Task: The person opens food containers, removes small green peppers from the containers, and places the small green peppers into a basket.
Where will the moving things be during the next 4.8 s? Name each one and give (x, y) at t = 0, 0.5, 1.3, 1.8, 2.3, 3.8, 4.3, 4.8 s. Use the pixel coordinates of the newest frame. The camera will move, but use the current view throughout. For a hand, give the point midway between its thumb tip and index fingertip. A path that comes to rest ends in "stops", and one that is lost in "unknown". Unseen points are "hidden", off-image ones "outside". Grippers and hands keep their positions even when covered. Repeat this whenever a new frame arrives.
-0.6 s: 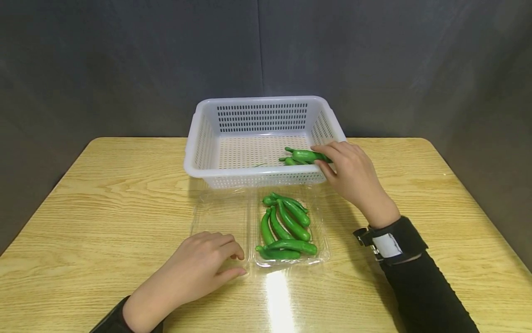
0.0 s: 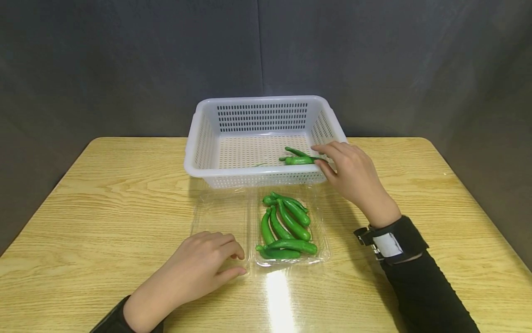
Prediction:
right hand: (313, 156) (310, 158) (299, 186) (294, 213) (297, 228) (292, 242) stops

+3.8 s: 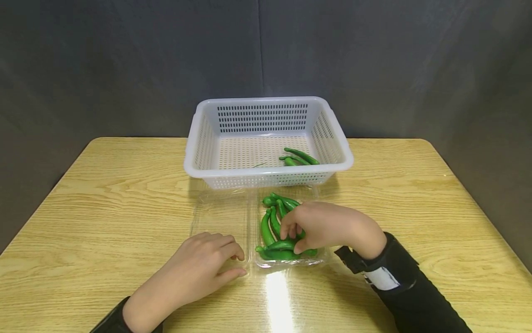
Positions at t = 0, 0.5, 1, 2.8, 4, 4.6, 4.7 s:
small green pepper: (289, 245) (289, 245) (289, 246) (285, 235) (282, 204) (283, 188) (284, 185)
right hand: (292, 243) (291, 243) (292, 244) (289, 231) (283, 206) (286, 189) (287, 186)

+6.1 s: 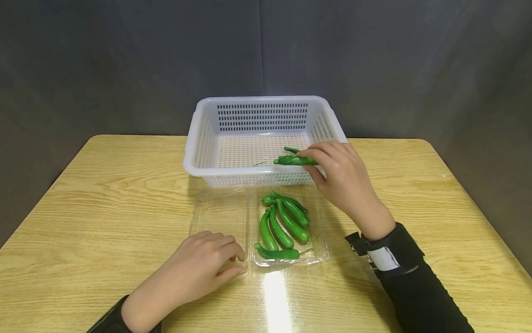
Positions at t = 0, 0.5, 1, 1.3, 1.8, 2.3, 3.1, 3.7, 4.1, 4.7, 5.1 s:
right hand: (303, 161) (307, 159) (310, 158) (310, 158) (310, 159) (308, 160) (295, 178) (289, 194) (288, 202) (287, 205) (289, 211)

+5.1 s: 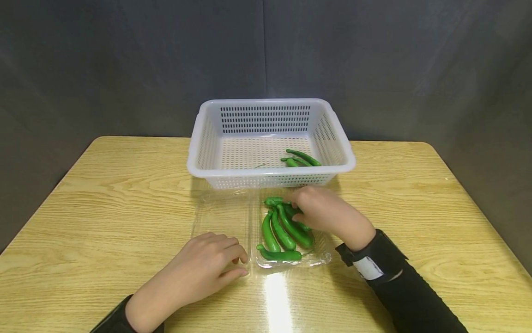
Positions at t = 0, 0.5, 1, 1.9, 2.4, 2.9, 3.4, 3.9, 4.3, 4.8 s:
pair of small green peppers: (291, 219) (290, 219) (290, 218) (283, 211) (283, 210) (281, 206) (282, 200) (289, 191) (295, 171) (306, 158)
right hand: (291, 212) (288, 213) (285, 208) (279, 196) (279, 196) (277, 196) (280, 192) (291, 179) (302, 165) (316, 152)

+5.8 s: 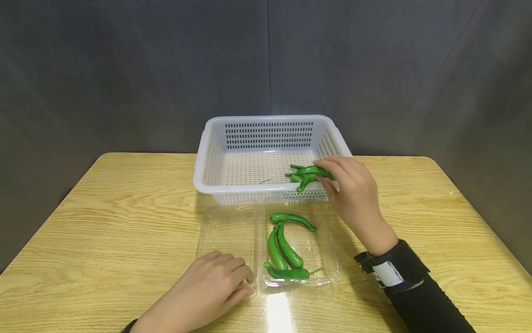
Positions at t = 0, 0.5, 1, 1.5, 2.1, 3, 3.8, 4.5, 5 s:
right hand: (316, 170) (313, 173) (312, 174) (313, 174) (301, 193) (294, 244) (291, 267) (295, 271) (293, 271)

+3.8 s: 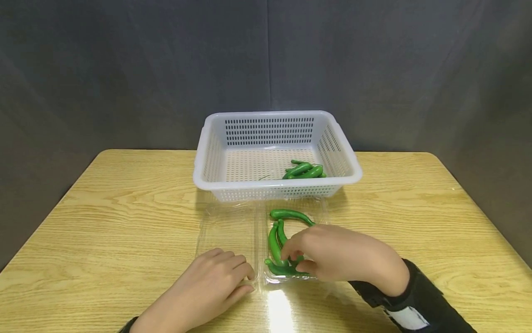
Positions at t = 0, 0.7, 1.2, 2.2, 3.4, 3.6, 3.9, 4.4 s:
small green pepper: (287, 271) (285, 271) (285, 270) (280, 258) (277, 216) (279, 213) (284, 199) (288, 186)
right hand: (291, 264) (295, 268) (293, 267) (288, 258) (280, 213) (281, 209) (287, 199) (296, 183)

